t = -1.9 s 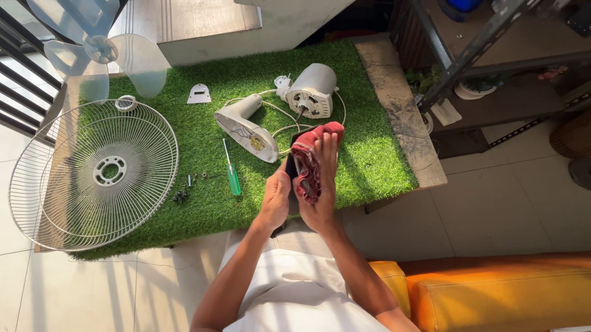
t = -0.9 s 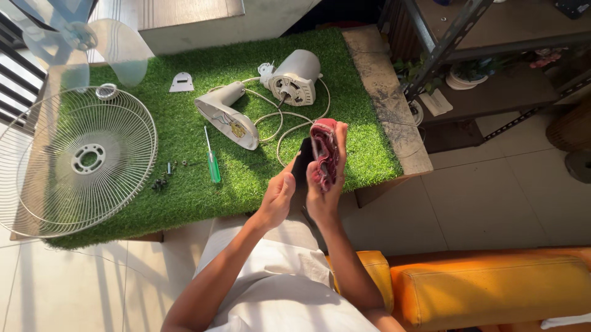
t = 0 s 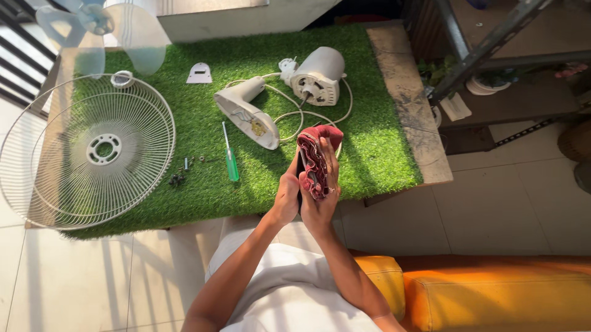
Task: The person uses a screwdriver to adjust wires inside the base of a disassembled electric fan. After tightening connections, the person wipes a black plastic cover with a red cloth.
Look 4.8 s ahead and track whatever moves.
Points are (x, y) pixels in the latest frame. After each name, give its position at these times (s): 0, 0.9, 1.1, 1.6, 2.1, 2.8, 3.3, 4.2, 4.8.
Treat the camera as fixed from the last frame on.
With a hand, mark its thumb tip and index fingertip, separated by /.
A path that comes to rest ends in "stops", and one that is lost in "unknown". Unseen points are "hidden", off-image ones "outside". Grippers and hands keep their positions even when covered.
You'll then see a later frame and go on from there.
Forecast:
black plastic cover plate: (300, 172) (280, 155) (273, 154) (261, 141) (264, 156) (253, 161) (261, 127) (213, 128) (265, 164)
red checked cloth: (316, 160) (291, 145) (281, 143) (288, 140) (322, 128) (266, 137) (247, 149) (255, 156) (274, 133)
left hand: (287, 177)/(304, 142) (272, 159)/(284, 133) (265, 160)/(274, 133) (258, 149)/(262, 119) (239, 156)/(270, 139) (241, 154)/(259, 130) (244, 159)/(266, 145) (192, 144)/(235, 113) (248, 166)/(272, 153)
right hand: (299, 175)/(323, 144) (278, 163)/(295, 135) (272, 153)/(287, 122) (284, 151)/(289, 139) (337, 131)/(348, 124) (260, 153)/(269, 127) (238, 168)/(242, 142) (250, 178)/(250, 154) (267, 143)/(282, 115)

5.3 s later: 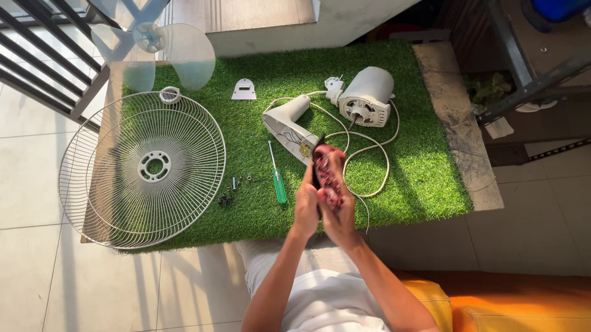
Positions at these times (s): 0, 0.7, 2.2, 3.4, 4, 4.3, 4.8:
black plastic cover plate: (317, 173) (303, 169) (362, 170) (342, 162) (346, 182) (348, 180) (346, 190)
red checked cloth: (327, 174) (336, 178) (301, 168) (342, 187) (324, 168) (328, 174) (344, 158)
left hand: (308, 188)/(320, 158) (290, 179)/(302, 149) (304, 184)/(298, 175) (357, 215)/(341, 181) (339, 184)/(314, 152) (342, 191)/(321, 160) (352, 181)/(341, 147)
right hand: (317, 190)/(335, 157) (334, 184)/(331, 167) (380, 165)/(378, 152) (369, 174)/(327, 162) (363, 175)/(337, 160) (364, 172)/(335, 158) (358, 174)/(335, 159)

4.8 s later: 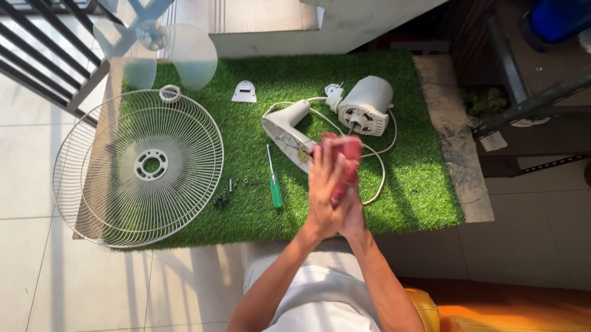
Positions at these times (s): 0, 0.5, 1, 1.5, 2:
black plastic cover plate: (343, 195) (340, 203) (347, 178) (354, 150) (338, 142)
red checked cloth: (344, 165) (353, 149) (352, 157) (355, 180) (339, 170)
left hand: (350, 189)/(341, 155) (361, 173)/(357, 138) (359, 182)/(356, 150) (361, 204)/(358, 172) (345, 193)/(338, 162)
right hand: (356, 180)/(334, 164) (354, 178)/(338, 164) (357, 169)/(338, 155) (377, 159)/(343, 146) (358, 162)/(322, 154)

